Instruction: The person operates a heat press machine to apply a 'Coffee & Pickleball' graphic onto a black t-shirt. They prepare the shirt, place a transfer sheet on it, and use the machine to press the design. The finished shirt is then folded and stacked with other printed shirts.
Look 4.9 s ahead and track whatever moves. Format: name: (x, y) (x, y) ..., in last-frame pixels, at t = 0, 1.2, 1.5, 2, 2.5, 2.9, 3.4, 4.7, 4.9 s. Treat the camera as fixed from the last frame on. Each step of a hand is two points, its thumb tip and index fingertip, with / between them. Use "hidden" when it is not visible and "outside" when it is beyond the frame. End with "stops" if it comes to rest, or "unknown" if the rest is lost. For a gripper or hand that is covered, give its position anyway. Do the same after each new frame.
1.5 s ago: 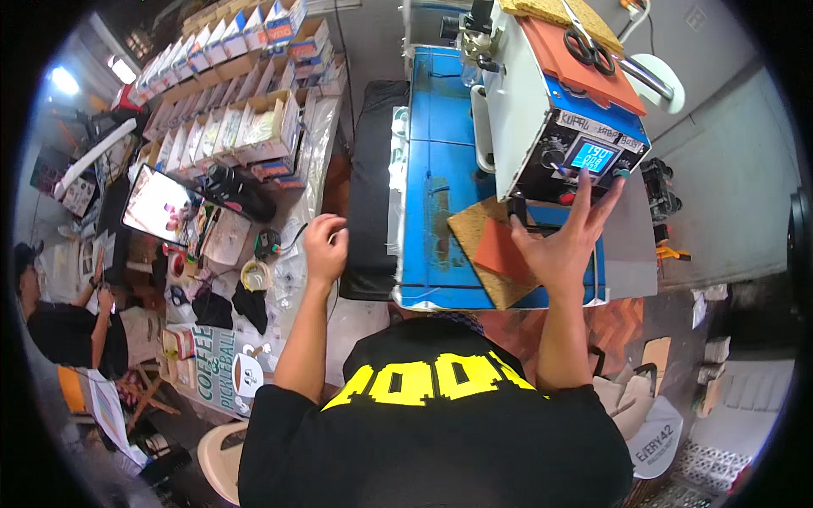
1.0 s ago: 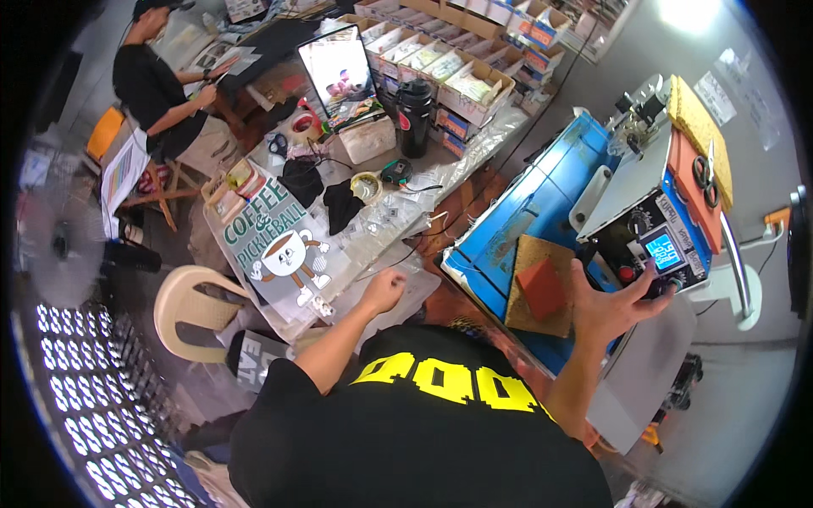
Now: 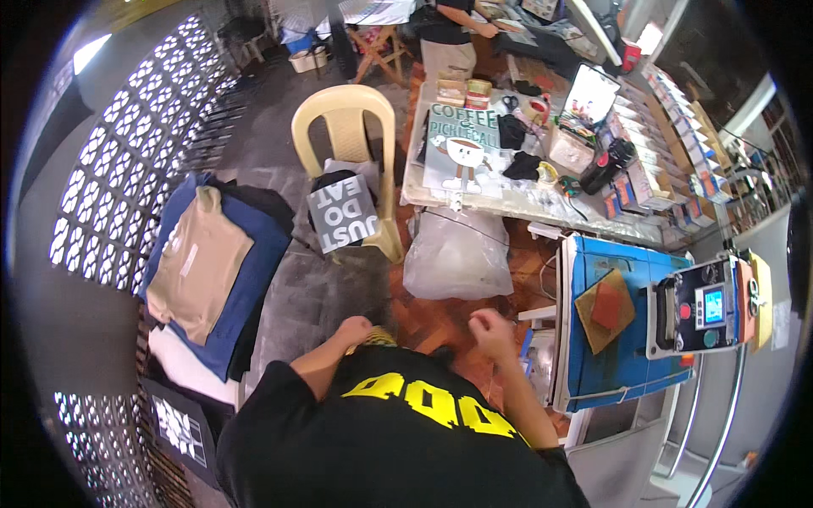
clear transfer film strip: (193, 257) (193, 257) (193, 257) (189, 261) (190, 257) (150, 287) (254, 244) (314, 270) (320, 272)
left hand: (370, 331)/(368, 332) (242, 276)/(227, 272) (261, 270)/(241, 270) (207, 253)/(199, 255) (190, 259)/(191, 262) (153, 292)/(156, 292) (197, 254)/(195, 249) (181, 257)/(183, 254) (179, 253)/(181, 249)
right hand: (478, 322)/(477, 319) (431, 337)/(436, 340) (447, 323)/(452, 326) (363, 261)/(367, 262) (271, 260)/(275, 259) (263, 259)/(268, 261) (270, 243)/(273, 250) (329, 268)/(332, 271) (337, 271)/(339, 273)

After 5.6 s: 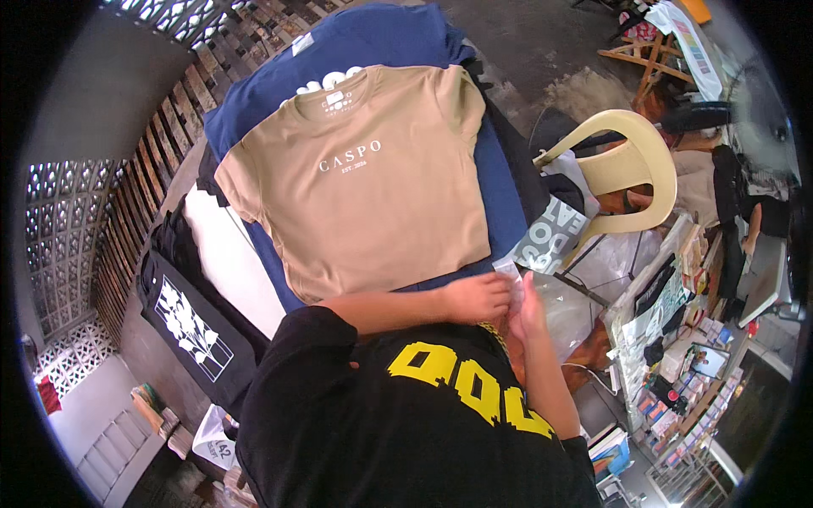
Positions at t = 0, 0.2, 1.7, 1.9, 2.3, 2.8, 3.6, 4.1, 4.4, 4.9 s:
blue and white heat press head: hidden (611, 478) (640, 501) outside outside outside outside stops
black Coffee & Pickleball t-shirt: hidden hidden (579, 450) (579, 450) (579, 450) (579, 450) (592, 466) (608, 483) (634, 501) (634, 172)
clear transfer film strip: (507, 271) (519, 286) hidden hidden hidden hidden hidden hidden hidden hidden
left hand: (494, 314)/(502, 306) (503, 333)/(507, 327) (515, 291)/(510, 293) (492, 307)/(485, 304) (525, 344)/(523, 340) (568, 336)/(564, 320) (618, 395)/(615, 395) (630, 428)/(626, 430) (636, 429)/(634, 436) (99, 331)/(122, 226)
right hand: (524, 277)/(504, 274) (515, 311)/(512, 301) (611, 490)/(609, 494) (609, 487)/(608, 490) (598, 495)/(592, 500) outside (538, 489)/(533, 489) outside outside (723, 301)/(719, 294)

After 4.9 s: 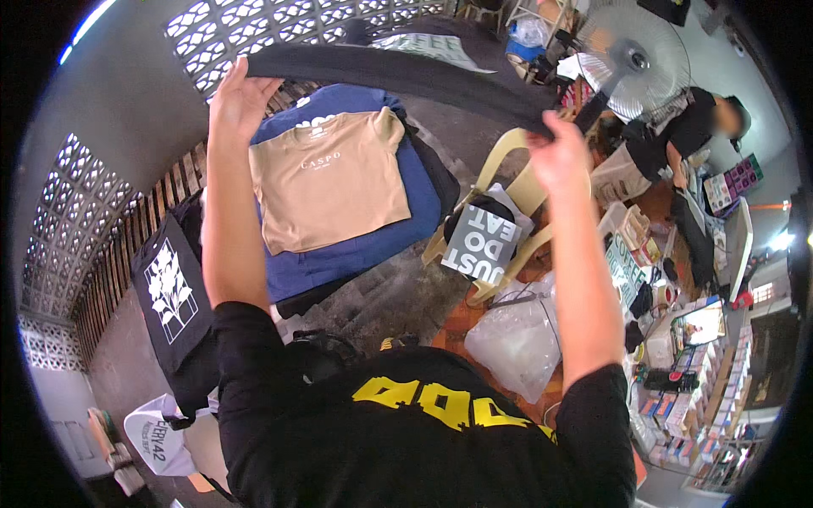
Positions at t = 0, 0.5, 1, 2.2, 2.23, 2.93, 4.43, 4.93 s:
black Coffee & Pickleball t-shirt: (413, 66) (324, 181) (364, 180) stops
plain black t-shirt: hidden hidden (593, 255) (596, 276) (595, 276) (619, 346) (528, 498) (564, 470)
large Coffee & Pickleball transfer sheet: (609, 277) (609, 277) (609, 277) (633, 302) (632, 303) (637, 310) stops
left hand: (240, 61)/(258, 56) (251, 270)/(251, 271) (466, 332)/(465, 328) (583, 271)/(576, 258) (581, 272)/(574, 260) (637, 313)/(636, 328) (534, 490)/(539, 502) (552, 482)/(560, 489)
right hand: (548, 111)/(548, 114) (413, 231)/(424, 223) (504, 385)/(508, 383) (639, 341)/(636, 340) (638, 344)/(635, 343) (621, 350)/(609, 331) outside (537, 487)/(555, 485)

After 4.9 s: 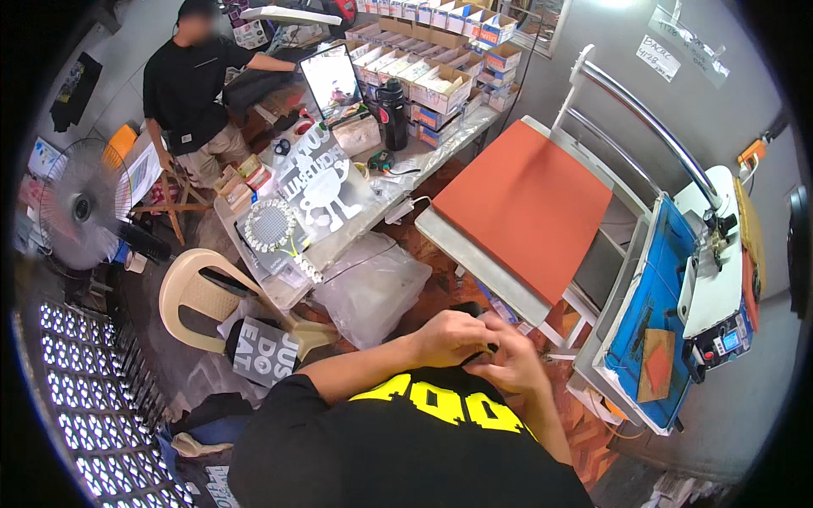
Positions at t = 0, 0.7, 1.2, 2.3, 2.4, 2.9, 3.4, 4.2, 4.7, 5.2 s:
plain black t-shirt: (467, 333) (451, 326) (468, 259) (500, 234) (496, 244) (495, 245) (495, 242) (496, 248) (486, 257) (525, 208)
left hand: (482, 350)/(493, 343) (394, 266)/(395, 255) (387, 179)/(390, 171) (448, 155)/(447, 156) (454, 166)/(453, 166) (442, 166)/(442, 166) (432, 156)/(433, 157) (442, 170)/(441, 171) (425, 184)/(424, 183) (460, 117)/(452, 120)
right hand: (490, 362)/(495, 330) (543, 367)/(548, 362) (585, 346)/(587, 338) (605, 267)/(597, 280) (586, 263)/(584, 277) (573, 278)/(578, 276) (592, 294)/(590, 295) (582, 290)/(582, 288) (572, 315)/(569, 316) (641, 252)/(638, 257)

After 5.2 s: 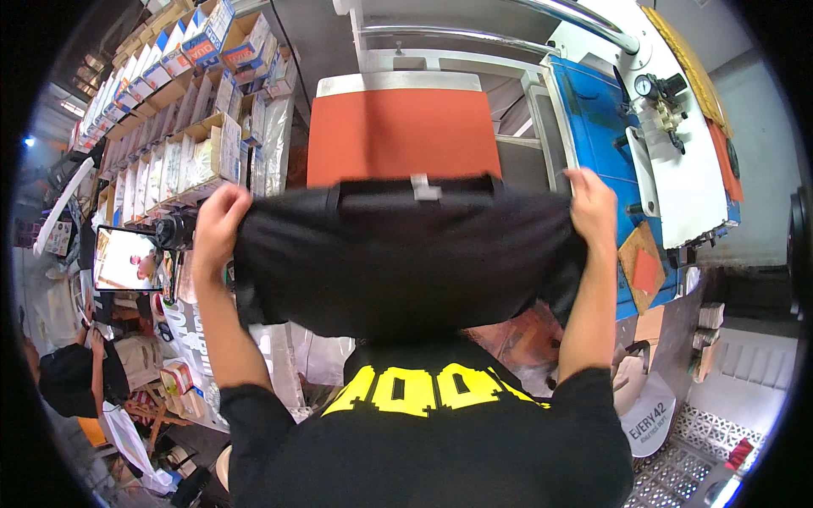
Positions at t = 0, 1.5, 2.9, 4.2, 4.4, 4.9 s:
plain black t-shirt: (409, 260) (394, 250) (409, 257) (410, 260) (410, 264) (411, 270)
small red silicone pad: (645, 271) (645, 271) (385, 155) hidden hidden hidden
left hand: (246, 200)/(244, 208) (272, 286)/(285, 289) (370, 159)/(374, 145) (391, 187)/(387, 175) (400, 224)/(399, 186) (386, 205)/(384, 197)
right hand: (573, 174)/(569, 173) (536, 289)/(540, 284) (425, 189)/(429, 176) (440, 182)/(442, 172) (433, 206)/(435, 185) (452, 205)/(452, 198)

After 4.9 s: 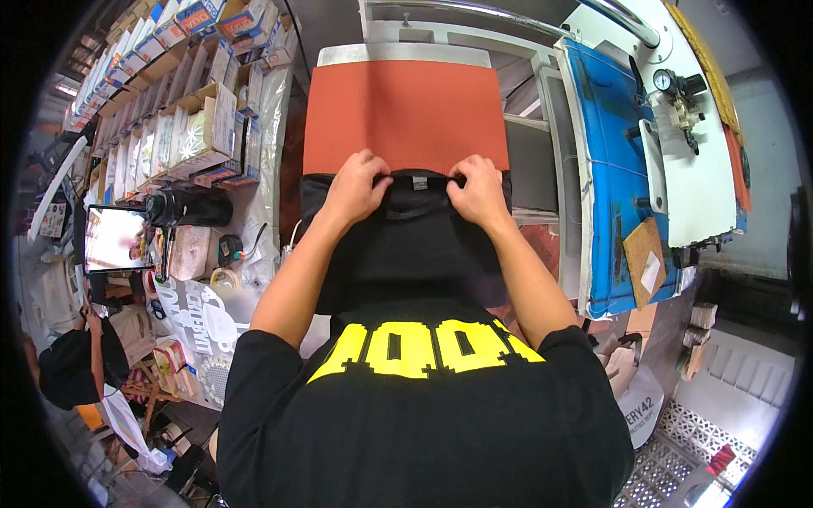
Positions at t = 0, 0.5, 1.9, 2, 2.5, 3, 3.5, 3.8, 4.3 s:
small neck label transfer: hidden hidden hidden hidden hidden (121, 128) (412, 297) (444, 221) (421, 178)
left hand: (386, 180)/(384, 172) (388, 188)/(386, 181) (186, 219)/(182, 214) (152, 212)/(148, 208) (113, 162)/(113, 160) (119, 144)/(117, 144) (391, 273)/(397, 269) (395, 205)/(413, 193) (388, 182)/(399, 163)
right hand: (455, 183)/(455, 176) (443, 190)/(446, 183) (413, 200)/(421, 166) (414, 199)/(420, 162) (415, 200)/(422, 164) (403, 200)/(419, 165) (412, 274)/(403, 261) (455, 215)/(457, 204) (436, 170)/(446, 158)

